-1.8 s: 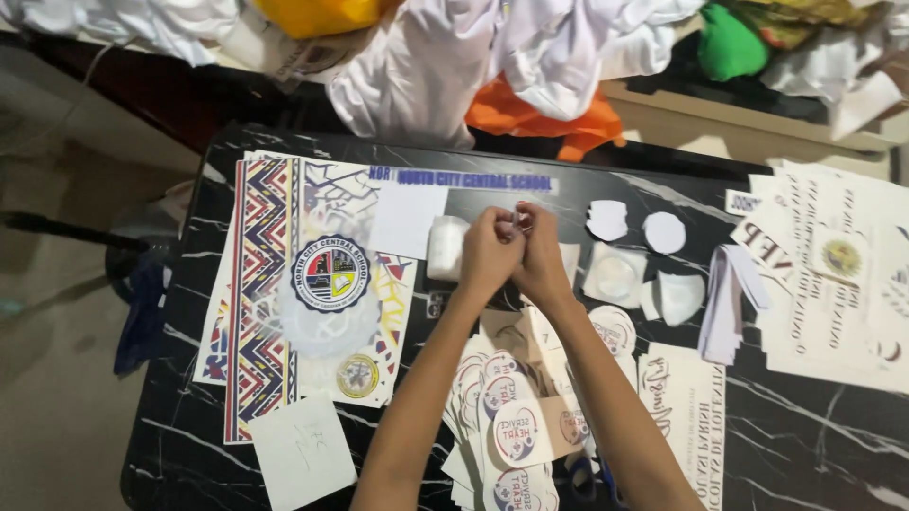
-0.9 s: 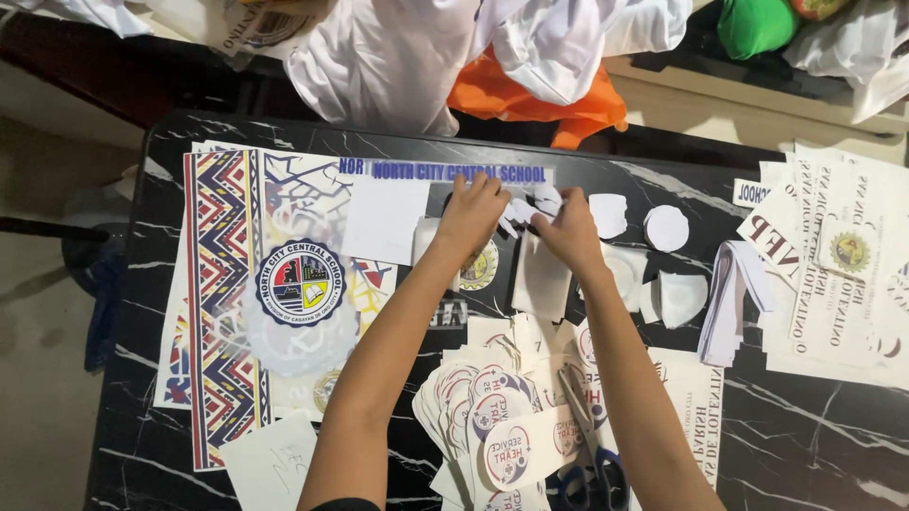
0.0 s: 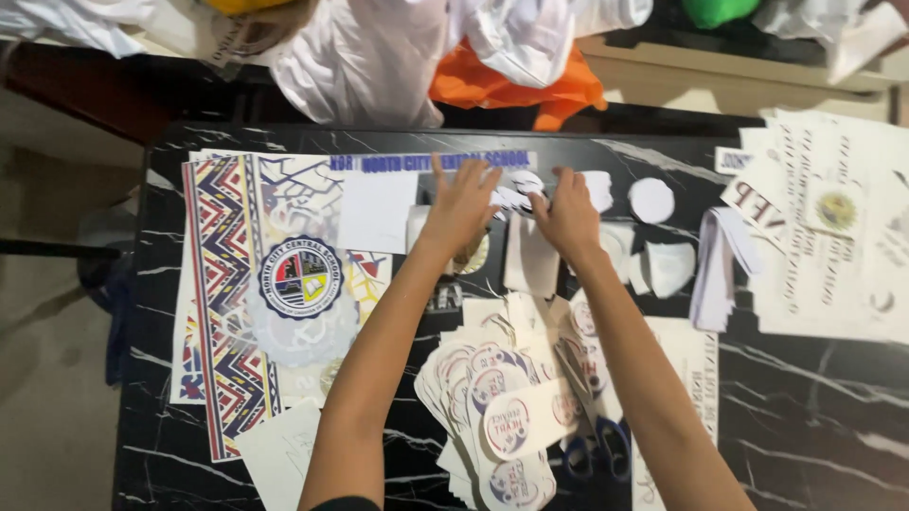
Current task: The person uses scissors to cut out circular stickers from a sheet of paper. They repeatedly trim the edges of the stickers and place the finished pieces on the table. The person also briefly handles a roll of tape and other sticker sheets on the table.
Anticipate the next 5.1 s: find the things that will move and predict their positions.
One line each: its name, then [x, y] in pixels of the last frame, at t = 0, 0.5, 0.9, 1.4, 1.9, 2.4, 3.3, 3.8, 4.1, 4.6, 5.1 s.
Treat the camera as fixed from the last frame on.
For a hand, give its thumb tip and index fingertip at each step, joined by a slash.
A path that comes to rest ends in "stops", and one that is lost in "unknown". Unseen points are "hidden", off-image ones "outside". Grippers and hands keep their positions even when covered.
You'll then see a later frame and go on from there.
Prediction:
blue-handled scissors: [589, 419] [593, 376] [592, 402] [587, 412] [600, 425] [562, 467] [566, 442] stops
Service Heart sticker sheet: [531, 419] [541, 401] [521, 382] [522, 391] [505, 318] [540, 367] [543, 371] [546, 368] [543, 366] [542, 374] [544, 411]
left hand: [496, 210]/[498, 174] [522, 431]/[507, 381] [479, 396]/[473, 387] [470, 399]/[465, 382] [451, 337]/[445, 313] [452, 368]/[456, 336] [465, 382]/[471, 349] [468, 380]/[474, 347] [469, 377]/[475, 346] [480, 387]/[487, 357] [489, 414]/[497, 387]
right hand: [532, 197]/[557, 172] [581, 425]/[599, 406] [589, 442]/[614, 428] [600, 444]/[610, 433] [605, 470]/[586, 450] outside/[541, 475] outside/[555, 465] [556, 504]/[553, 478] [558, 503]/[553, 482] stops

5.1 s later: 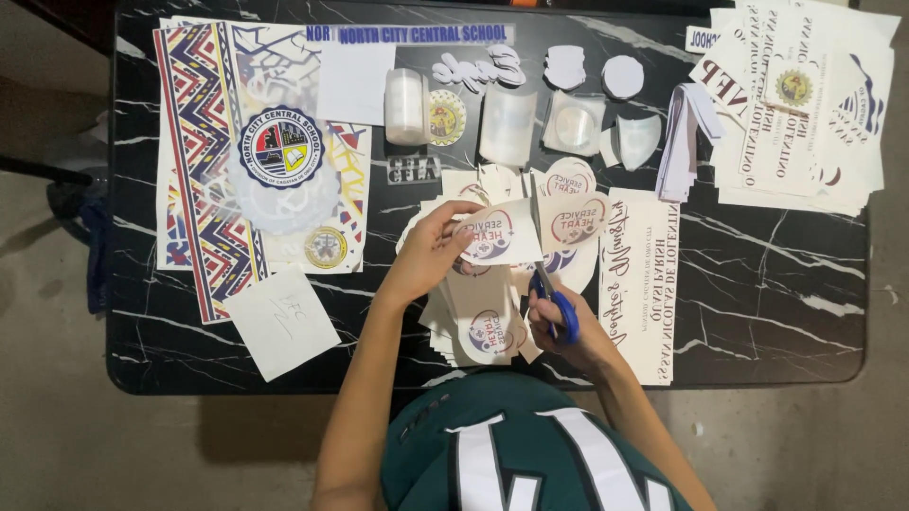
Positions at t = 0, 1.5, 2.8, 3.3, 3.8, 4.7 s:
blue-handled scissors: [543, 270] [589, 203] [564, 250] [561, 237] [554, 236] [560, 259]
Service Heart sticker sheet: [523, 230] [500, 243] [511, 163] [503, 155] [496, 158] [517, 188]
left hand: [473, 233]/[480, 212] [492, 238]/[487, 203] [536, 186]/[534, 177] [528, 175]/[532, 177] [523, 174]/[527, 169] [547, 218]/[540, 202]
right hand: [539, 302]/[533, 304] [559, 241]/[557, 232] [578, 321]/[540, 279] [575, 305]/[545, 280] [560, 296]/[542, 281] [562, 311]/[540, 302]

